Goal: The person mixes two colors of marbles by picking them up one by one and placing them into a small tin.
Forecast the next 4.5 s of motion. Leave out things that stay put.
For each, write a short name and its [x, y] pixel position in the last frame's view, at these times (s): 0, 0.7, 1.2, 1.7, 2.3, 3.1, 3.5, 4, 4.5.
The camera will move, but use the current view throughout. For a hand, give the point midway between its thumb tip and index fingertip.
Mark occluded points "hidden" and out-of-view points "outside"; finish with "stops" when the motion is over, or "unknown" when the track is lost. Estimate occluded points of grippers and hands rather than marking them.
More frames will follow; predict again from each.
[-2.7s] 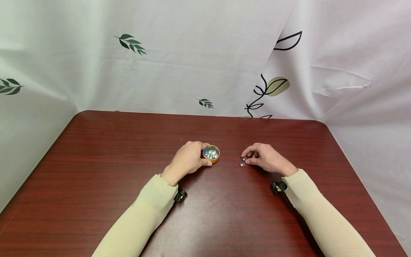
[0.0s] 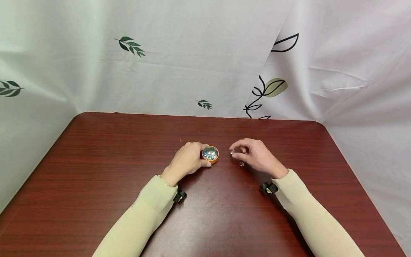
small shiny silver marble: [232, 152] [224, 153] [218, 152] [213, 152] [210, 153] [211, 152] hidden hidden hidden
right hand: [229, 154] [220, 154] [214, 155] [209, 155] [206, 155] [207, 153] [211, 152] [218, 152] [228, 155]

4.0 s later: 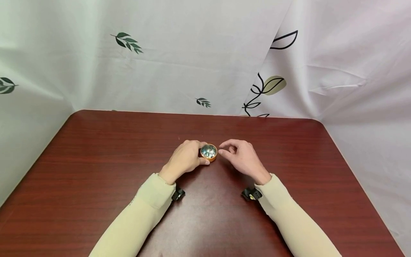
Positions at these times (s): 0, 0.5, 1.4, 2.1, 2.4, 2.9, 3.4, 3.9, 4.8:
right hand: [217, 151] [227, 154] [235, 160] [238, 163] stops

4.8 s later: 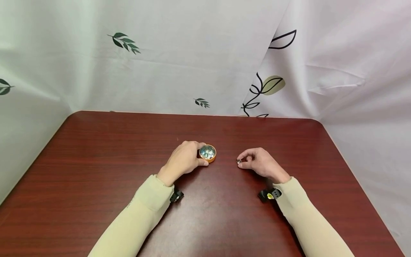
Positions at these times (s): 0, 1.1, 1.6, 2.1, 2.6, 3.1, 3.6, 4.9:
small shiny silver marble: [238, 161] [232, 157] [225, 154] [219, 152] [213, 151] [209, 151] [207, 150] hidden
right hand: [237, 166] [229, 160] [222, 157] [215, 155] [210, 154] [205, 153] [202, 152] [207, 147]

